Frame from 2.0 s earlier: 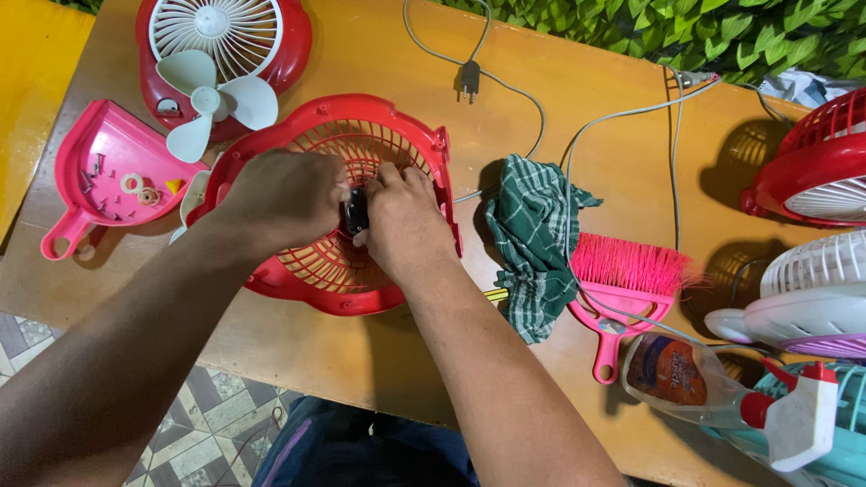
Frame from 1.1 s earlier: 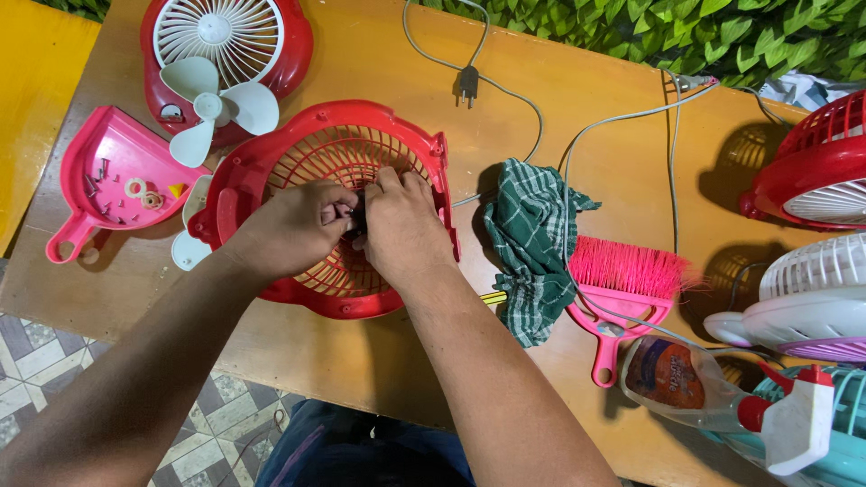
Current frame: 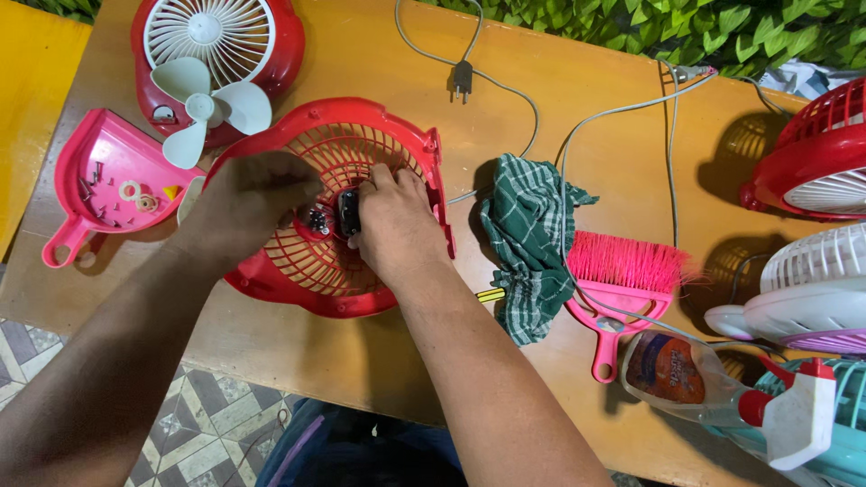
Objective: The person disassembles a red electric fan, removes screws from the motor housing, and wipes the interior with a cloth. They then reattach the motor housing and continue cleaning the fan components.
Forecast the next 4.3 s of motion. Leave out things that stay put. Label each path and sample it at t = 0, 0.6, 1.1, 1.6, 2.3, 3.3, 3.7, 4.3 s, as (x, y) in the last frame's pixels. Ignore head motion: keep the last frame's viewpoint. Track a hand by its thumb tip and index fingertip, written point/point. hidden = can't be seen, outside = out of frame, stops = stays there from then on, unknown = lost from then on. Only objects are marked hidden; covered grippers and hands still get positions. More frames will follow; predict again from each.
left hand: (313, 189)/(321, 190) (226, 298)/(231, 306) (231, 300)/(230, 280) (324, 259)/(312, 197) (329, 235)/(336, 189) (324, 229)/(327, 184) (325, 229)/(329, 192) (328, 228)/(334, 200)
right hand: (357, 248)/(369, 201) (350, 222)/(355, 211) (351, 221)/(355, 213) (357, 223)/(356, 210) (349, 219)/(354, 209) (349, 219)/(347, 214) (346, 219)/(346, 210) (342, 213)/(345, 208)

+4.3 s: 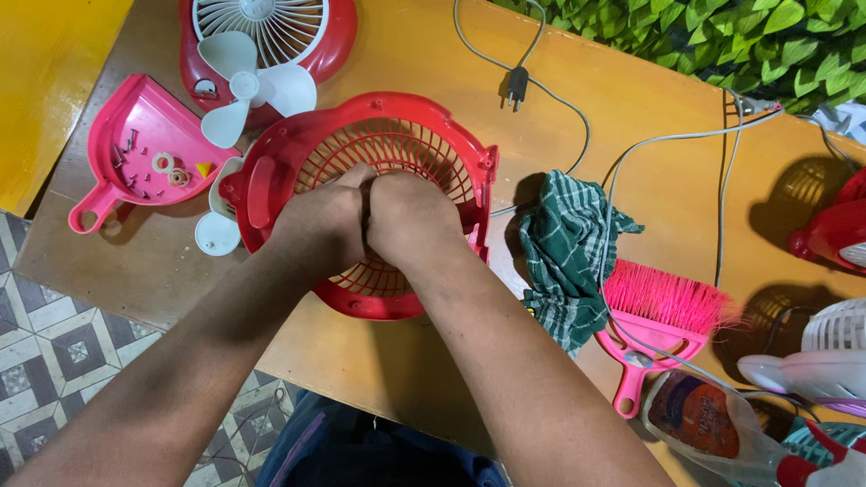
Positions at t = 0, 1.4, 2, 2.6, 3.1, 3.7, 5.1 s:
red fan grille housing with motor: (367, 206) (370, 210) (392, 203) (392, 214) (395, 224) (361, 225) (354, 216)
left hand: (363, 231)/(372, 203) (391, 222)/(386, 208) (390, 214)/(386, 206) (367, 189)/(360, 182) (225, 266)/(227, 288) (264, 277)/(253, 268) (267, 276)/(259, 274)
right hand: (381, 219)/(383, 213) (480, 319)/(482, 316) (442, 290)/(438, 314) (452, 283)/(448, 309) (439, 264)/(449, 261) (378, 234)/(382, 224) (368, 213)/(370, 206)

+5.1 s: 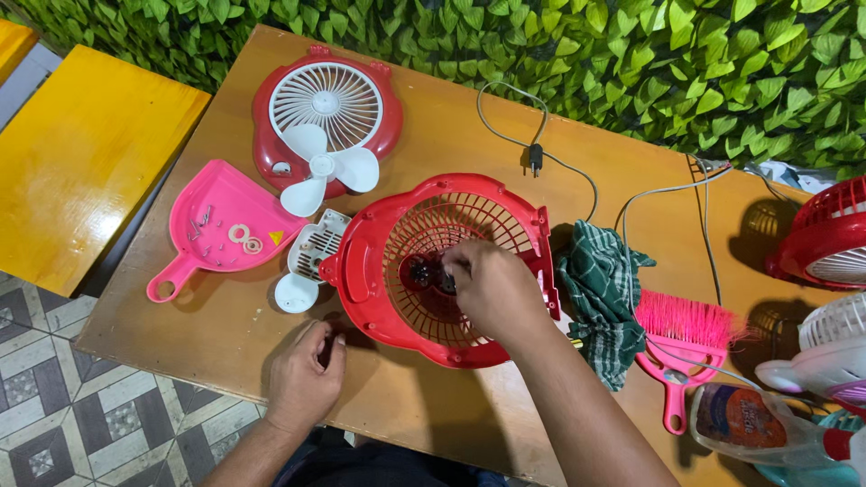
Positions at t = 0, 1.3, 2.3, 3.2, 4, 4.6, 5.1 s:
left hand: (341, 339)/(331, 338) (359, 304)/(370, 318) (364, 307)/(374, 325) (373, 307)/(333, 277) (423, 280)/(422, 276) (459, 275)/(464, 249) (458, 269)/(453, 256)
right hand: (455, 266)/(454, 260) (496, 229)/(495, 224) (460, 276)/(462, 264) (455, 272)/(465, 265) (460, 271)/(459, 261) (542, 300)/(555, 284) (511, 307)/(510, 284)

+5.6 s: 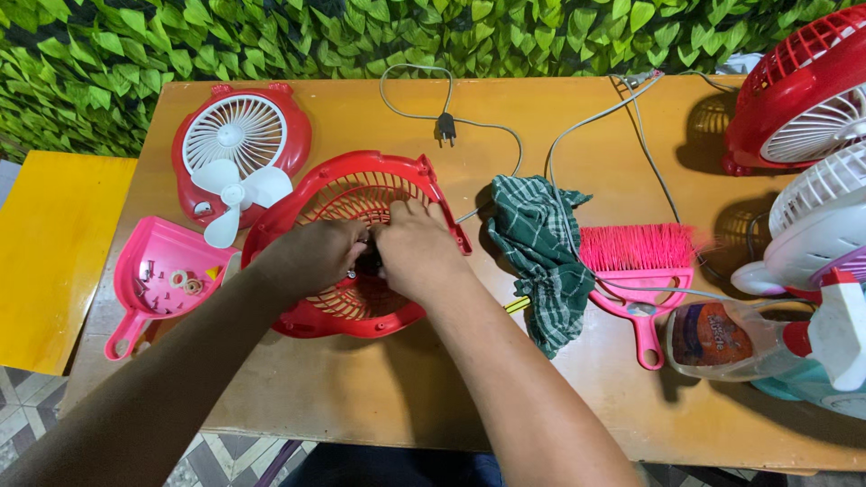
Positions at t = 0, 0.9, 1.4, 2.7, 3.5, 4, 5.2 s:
red fan grille housing with motor: (355, 245) (359, 249) (351, 251) (344, 254) (342, 257) (334, 255) (328, 252)
left hand: (364, 252)/(358, 246) (344, 225)/(340, 229) (288, 201)/(293, 201) (45, 218)/(74, 234) (176, 401)/(161, 371) (292, 316)/(310, 338) (175, 413)/(178, 388)
right hand: (390, 273)/(390, 244) (381, 278)/(388, 255) (379, 277)/(377, 252) (371, 277)/(378, 247) (371, 224)/(373, 240) (361, 211)/(358, 233) (269, 330)/(285, 320)

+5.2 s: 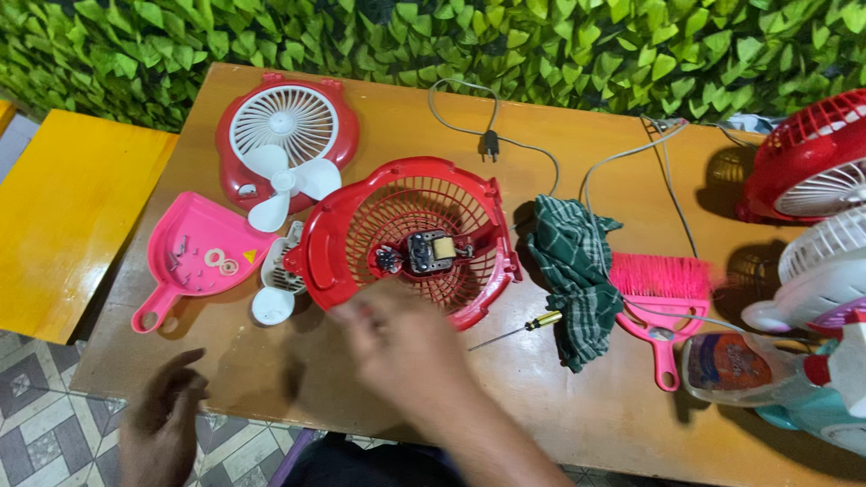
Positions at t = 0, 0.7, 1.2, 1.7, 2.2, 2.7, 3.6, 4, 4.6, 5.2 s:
left hand: (193, 390)/(196, 365) (173, 387)/(168, 349) (320, 350)/(313, 309) (394, 272)/(396, 266) (398, 271)/(394, 268) (410, 269)/(408, 239) (417, 247)/(425, 232) (415, 246)/(415, 242) stops
right hand: (345, 312)/(354, 305) (415, 256)/(424, 240) (415, 256)/(428, 251) (424, 261)/(432, 250) (416, 265)/(429, 251) (452, 237)/(456, 232) (480, 320)/(478, 308) (460, 326)/(456, 316) (480, 325)/(470, 314) (486, 272)/(492, 257)

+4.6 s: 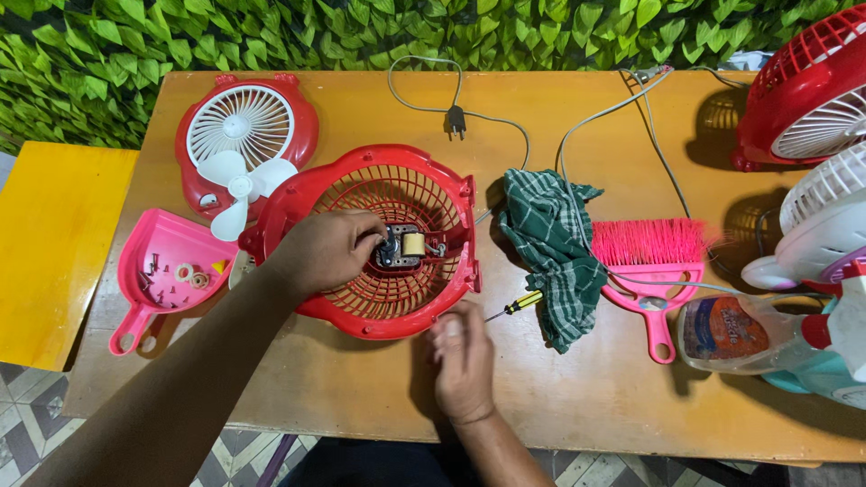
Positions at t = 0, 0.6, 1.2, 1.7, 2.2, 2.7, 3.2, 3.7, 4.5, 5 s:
red fan grille housing with motor: (365, 242) (359, 245) (358, 247) (357, 245) (350, 247) stops
left hand: (376, 241)/(382, 234) (377, 241)/(385, 235) (376, 235)/(368, 233) (378, 240)/(370, 239) (385, 263)/(384, 258) (365, 265)/(360, 263) (378, 222)/(373, 225) (356, 257)/(347, 256) (400, 248)/(390, 248) (349, 222)/(352, 225)
right hand: (455, 319)/(447, 308) (454, 263)/(461, 245) (451, 258)/(458, 243) (449, 258)/(461, 249) (447, 256)/(456, 244) (446, 259)/(454, 245) (447, 259)/(453, 244) (446, 259)/(453, 247) (448, 255)/(454, 241) (447, 256)/(450, 241)

